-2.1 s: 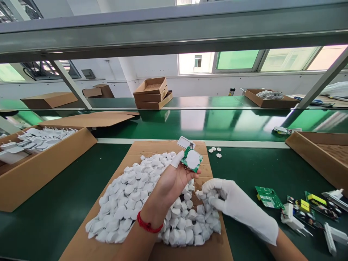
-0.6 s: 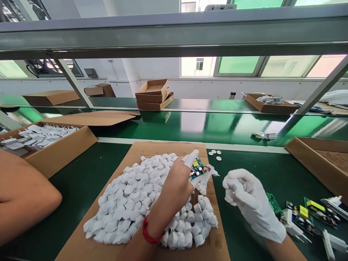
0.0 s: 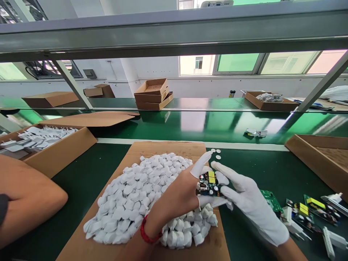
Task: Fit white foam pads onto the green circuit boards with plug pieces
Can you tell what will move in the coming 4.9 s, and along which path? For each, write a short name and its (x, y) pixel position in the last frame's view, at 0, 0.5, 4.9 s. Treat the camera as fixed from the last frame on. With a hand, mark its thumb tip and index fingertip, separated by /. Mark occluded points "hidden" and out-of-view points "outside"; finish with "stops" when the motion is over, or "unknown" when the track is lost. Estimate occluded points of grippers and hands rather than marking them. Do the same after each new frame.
green circuit board with white plug: (208, 184) (214, 191) (195, 130)
green circuit board with white plug: (271, 201) (271, 201) (185, 149)
round white foam pad: (221, 178) (225, 187) hidden
left hand: (220, 200)/(211, 152) (221, 209)/(217, 158) (186, 147)/(184, 128)
right hand: (220, 184)/(213, 166) (228, 189)/(214, 179) (201, 189)/(198, 187)

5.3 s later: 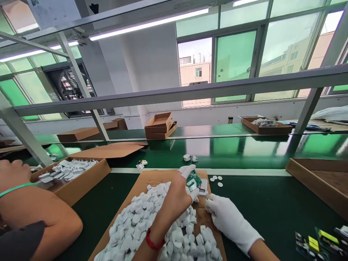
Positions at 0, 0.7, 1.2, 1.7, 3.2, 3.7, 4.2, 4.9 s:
green circuit board with white plug: (193, 181) (197, 183) (197, 182) (202, 188) (222, 219) (217, 210) (214, 212) (218, 213)
round white foam pad: hidden (203, 219) (211, 213) (228, 178) hidden (218, 207) stops
left hand: (194, 188)/(196, 167) (198, 190)/(196, 165) (195, 186)/(195, 167) (201, 193)/(200, 170) (216, 216)/(233, 200) (219, 218)/(224, 183) (216, 224)/(219, 180) (216, 221)/(220, 179)
right hand: (215, 211)/(208, 213) (207, 219)/(209, 224) (210, 224)/(207, 222) (227, 178)/(228, 175) (214, 204)/(207, 203) (216, 196)/(216, 210) (211, 213)/(203, 201) (211, 194)/(209, 202)

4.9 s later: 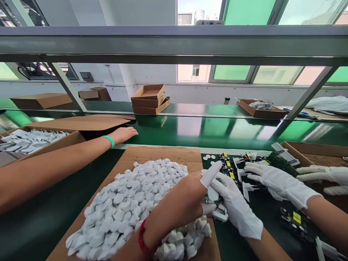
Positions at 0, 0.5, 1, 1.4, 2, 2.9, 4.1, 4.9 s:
green circuit board with white plug: (214, 196) (206, 187) (206, 185) (207, 177) (201, 175) (187, 164) (201, 189) (209, 207)
round white foam pad: (213, 191) (206, 184) (206, 182) (206, 174) (199, 170) (188, 162) hidden hidden
round white foam pad: hidden hidden hidden hidden hidden (197, 201) (212, 188) (221, 205)
left hand: (211, 204)/(222, 161) (207, 201)/(209, 156) (206, 197)/(213, 159) (207, 183)/(211, 163) (203, 177)/(196, 166) (189, 154)/(190, 162) (203, 205)/(205, 170) (221, 233)/(220, 168)
right hand: (207, 176)/(204, 184) (206, 190)/(200, 167) (207, 185)/(200, 164) (226, 166)/(203, 161) (212, 172)/(206, 168) (196, 204)/(197, 201) (207, 191)/(206, 180) unknown

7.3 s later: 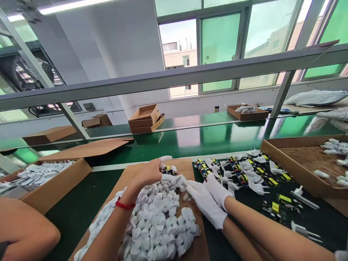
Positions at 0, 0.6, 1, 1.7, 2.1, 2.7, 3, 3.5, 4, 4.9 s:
green circuit board with white plug: (169, 171) (172, 156) (172, 156) (172, 156) (172, 156) (172, 156) (172, 156) (172, 156) hidden hidden
strip of joined circuit boards with plugs: (204, 170) (204, 170) (210, 171) (211, 153) (207, 155) (212, 160) (207, 164) (182, 190) (177, 191) (180, 195)
left hand: (173, 178)/(170, 163) (205, 162)/(202, 161) (205, 157)/(204, 158) (191, 146)/(191, 140) (183, 148)/(183, 141) (134, 177)/(138, 164) (154, 223)/(155, 189) (177, 195)/(176, 175) (177, 199)/(176, 184) (182, 198)/(179, 182)
right hand: (183, 184)/(179, 186) (172, 225)/(167, 221) (174, 224)/(173, 219) (180, 209)/(179, 208) (198, 172)/(191, 172) (220, 162)/(218, 162) (216, 166)/(215, 165) (193, 185)/(194, 172) (192, 182)/(192, 174) (186, 194)/(186, 181)

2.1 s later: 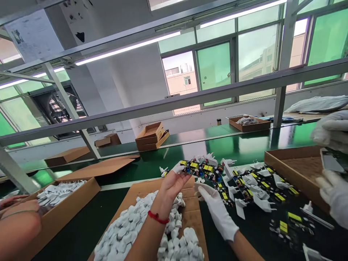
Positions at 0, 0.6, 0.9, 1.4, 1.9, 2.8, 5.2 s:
strip of joined circuit boards with plugs: (201, 170) (206, 175) (203, 179) (176, 205) (173, 206) (175, 210) (221, 198)
left hand: (183, 164)/(183, 157) (138, 191)/(142, 180) (153, 235)/(155, 203) (176, 211)/(177, 191) (177, 215)/(177, 200) (181, 214)/(180, 198) unknown
right hand: (198, 187)/(192, 187) (219, 177)/(218, 177) (217, 181)/(216, 180) (194, 201)/(195, 187) (193, 199)/(194, 190) (186, 211)/(187, 197) (223, 172)/(222, 170)

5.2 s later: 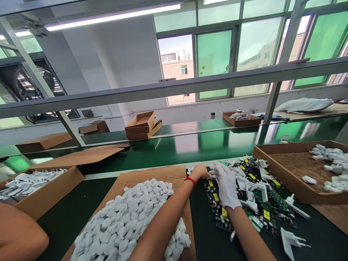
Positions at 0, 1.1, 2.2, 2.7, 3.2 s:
strip of joined circuit boards with plugs: (213, 191) (193, 170) (199, 179) (189, 173) (191, 176)
right hand: (215, 164)/(213, 163) (201, 173)/(204, 169) (213, 171)/(213, 175) (211, 165)/(205, 169) (193, 176)/(196, 170)

